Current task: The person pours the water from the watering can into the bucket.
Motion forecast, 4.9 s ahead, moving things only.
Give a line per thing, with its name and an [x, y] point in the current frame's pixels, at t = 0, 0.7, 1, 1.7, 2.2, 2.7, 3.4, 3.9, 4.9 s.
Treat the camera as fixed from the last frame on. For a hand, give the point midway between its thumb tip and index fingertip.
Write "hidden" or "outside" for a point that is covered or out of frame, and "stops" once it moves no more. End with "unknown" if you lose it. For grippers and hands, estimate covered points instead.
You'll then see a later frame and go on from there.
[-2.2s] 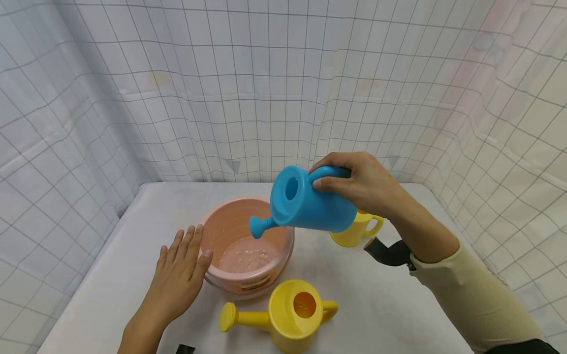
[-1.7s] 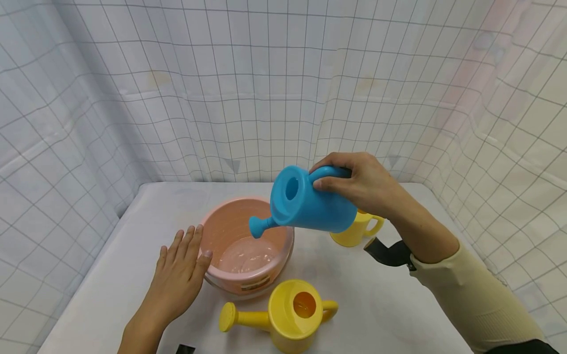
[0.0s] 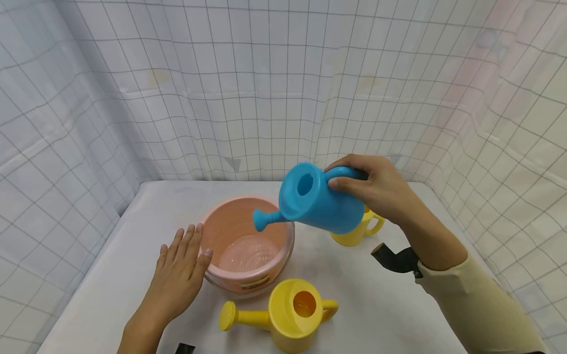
blue watering can: [320, 200] [326, 201] [325, 202] [330, 204] [338, 208] [346, 215] [357, 226] [360, 232] [354, 246]
right hand: [318, 178] [330, 179] [331, 181] [346, 186] [355, 194] [366, 203] [377, 219] [379, 228] [371, 244]

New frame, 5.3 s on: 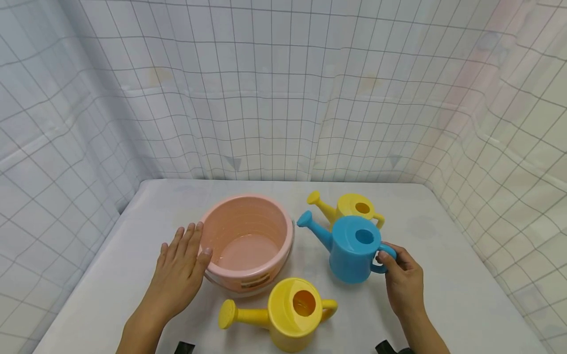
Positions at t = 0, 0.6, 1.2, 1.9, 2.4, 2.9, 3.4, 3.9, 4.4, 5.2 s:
blue watering can: [353, 249] [351, 254] [347, 259] stops
right hand: [370, 247] [366, 251] [362, 255] [358, 257] [357, 260] [361, 256] [370, 245] [376, 228] [377, 222] [372, 216]

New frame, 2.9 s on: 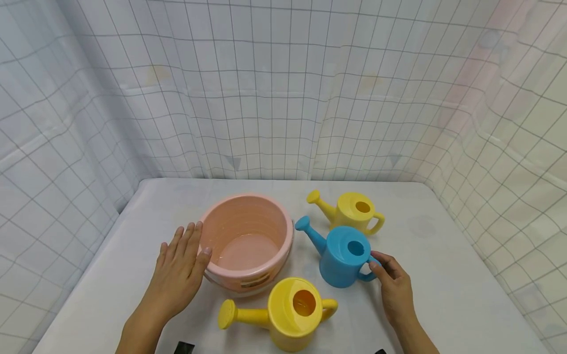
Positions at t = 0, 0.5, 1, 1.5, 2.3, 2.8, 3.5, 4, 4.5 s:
right hand: [361, 256] [370, 245] [376, 228] [377, 222] [372, 215] [368, 214] [363, 216] [360, 218] [359, 219]

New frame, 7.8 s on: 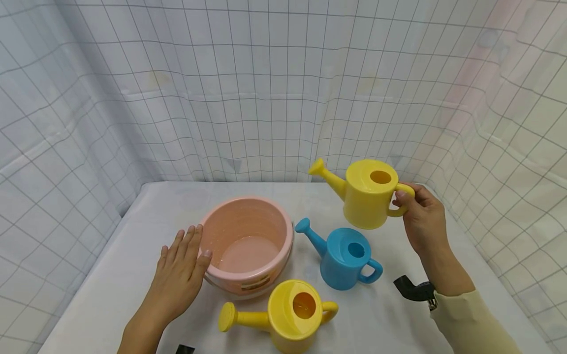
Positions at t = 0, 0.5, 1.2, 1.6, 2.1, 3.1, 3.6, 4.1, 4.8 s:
yellow watering can: [369, 194] [363, 194] [353, 203] [345, 207] [338, 212] [332, 210] [331, 208] [330, 205] [329, 202]
right hand: [386, 188] [384, 188] [374, 193] [367, 197] [360, 198] [350, 194] [345, 189] [341, 184] [336, 180]

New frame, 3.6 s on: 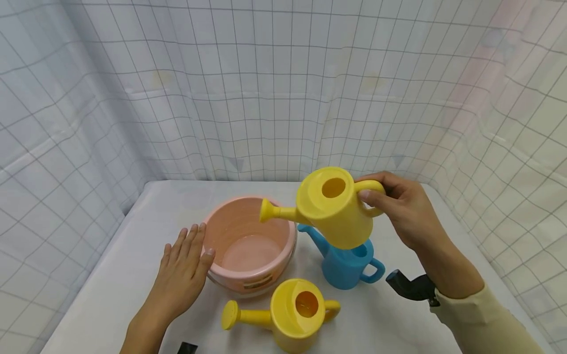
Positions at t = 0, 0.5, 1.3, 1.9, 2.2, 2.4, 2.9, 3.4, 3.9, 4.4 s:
yellow watering can: [334, 207] [333, 204] [332, 202] [328, 200] [326, 200] [325, 200] [322, 200] stops
right hand: [348, 188] [344, 183] [339, 180] [330, 177] [327, 177] [327, 176] [322, 174] [320, 173] unknown

